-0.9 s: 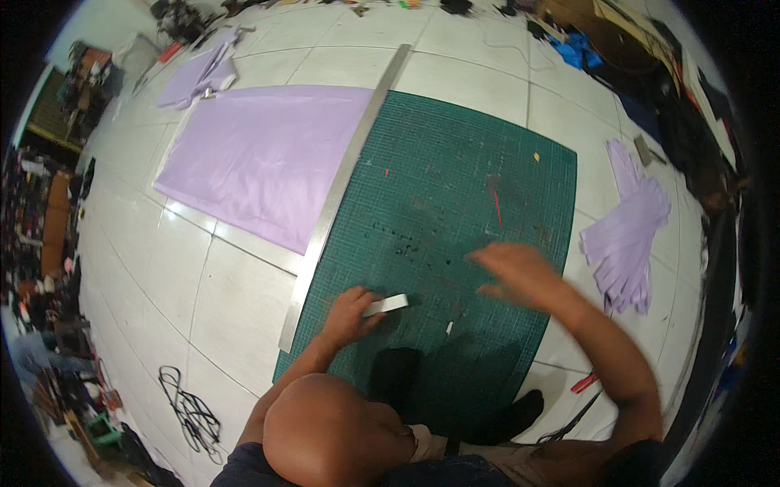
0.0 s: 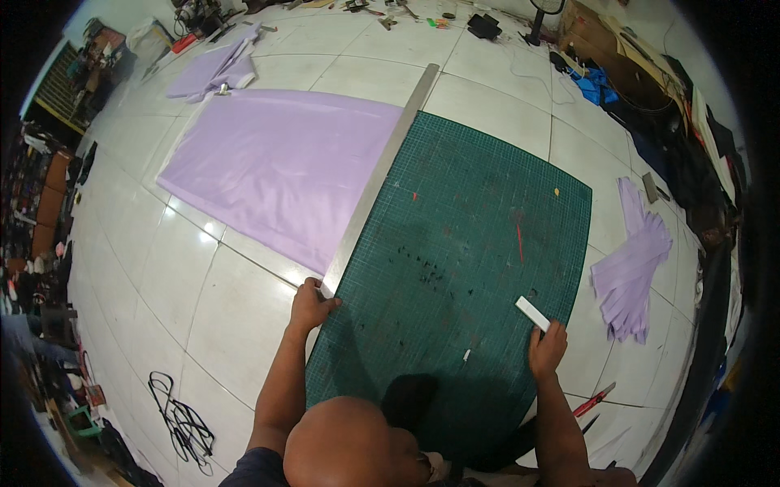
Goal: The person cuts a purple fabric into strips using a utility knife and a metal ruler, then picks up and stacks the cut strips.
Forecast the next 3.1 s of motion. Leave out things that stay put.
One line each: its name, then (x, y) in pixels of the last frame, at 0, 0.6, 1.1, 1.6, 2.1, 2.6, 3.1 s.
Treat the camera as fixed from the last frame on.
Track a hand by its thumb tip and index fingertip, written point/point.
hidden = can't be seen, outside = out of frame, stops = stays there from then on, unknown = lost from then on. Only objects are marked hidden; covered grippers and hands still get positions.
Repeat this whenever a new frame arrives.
long metal ruler: (367, 201) (338, 189) (337, 194) (337, 194) (337, 194) (337, 194) (404, 209)
large folded purple fabric sheet: (283, 172) (283, 172) (287, 175) (289, 171) (291, 165) (295, 166) (358, 187)
left hand: (337, 301)/(318, 283) (302, 273)/(285, 260) (315, 265)/(316, 269) (307, 271)/(313, 272) (304, 273)/(311, 275) (253, 243)/(255, 248) (317, 283)/(303, 283)
right hand: (539, 328)/(550, 324) (537, 336)/(554, 329) (493, 277)/(500, 272) (362, 210)/(381, 208) (356, 206)/(363, 212) (365, 207)/(371, 213) (448, 247)/(451, 251)

